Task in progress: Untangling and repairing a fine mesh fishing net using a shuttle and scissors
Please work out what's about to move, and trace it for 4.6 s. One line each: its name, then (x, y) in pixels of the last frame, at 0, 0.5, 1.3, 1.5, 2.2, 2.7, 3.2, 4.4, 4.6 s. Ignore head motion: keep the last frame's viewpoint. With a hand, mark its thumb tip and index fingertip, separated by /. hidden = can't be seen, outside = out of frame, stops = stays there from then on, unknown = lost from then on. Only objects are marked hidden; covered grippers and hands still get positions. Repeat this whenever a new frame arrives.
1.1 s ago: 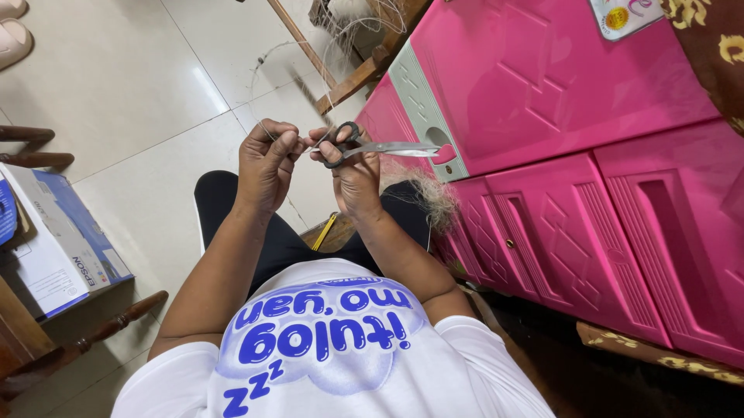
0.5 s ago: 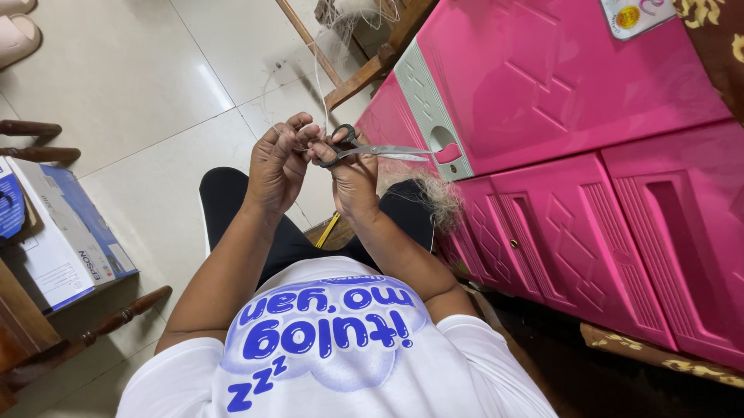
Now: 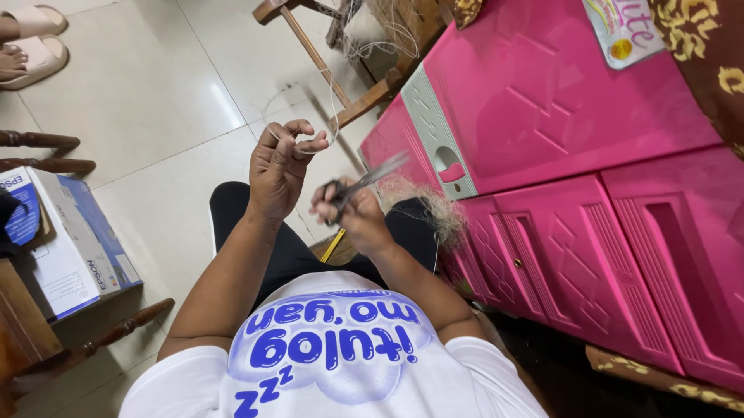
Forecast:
black-handled metal scissors: (360, 185) (332, 197) stops
left hand: (286, 137)/(289, 143) (289, 130)/(295, 133) (295, 136)/(300, 140) (293, 134)/(298, 138) (300, 139)/(305, 142) (296, 138)/(299, 142) (299, 143)/(302, 147) (293, 143)/(296, 146) (289, 141)/(292, 143)
right hand: (312, 206)/(328, 196) (330, 239)/(334, 242) (325, 231)/(337, 243) stops

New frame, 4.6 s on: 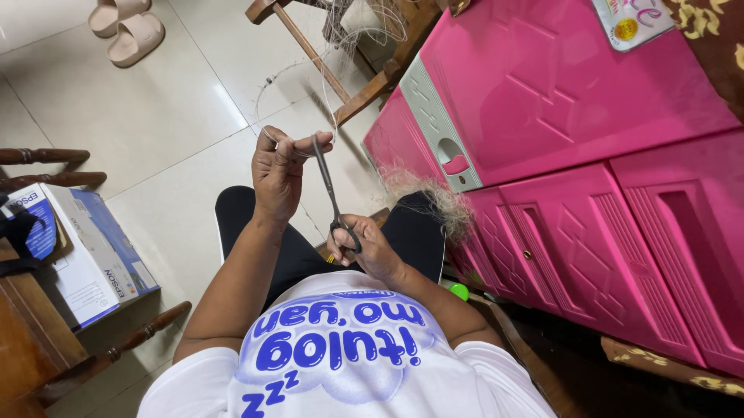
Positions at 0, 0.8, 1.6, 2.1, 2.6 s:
black-handled metal scissors: (331, 195) (333, 187) (341, 190) (343, 183) (342, 180)
left hand: (284, 142)/(287, 144) (295, 147)/(297, 149) (293, 146)/(296, 146) (295, 148)/(299, 148) (297, 152)/(294, 160)
right hand: (332, 231)/(337, 244) (332, 222)/(337, 237) (349, 222)/(343, 241) (351, 214)/(345, 234) (349, 215)/(347, 235)

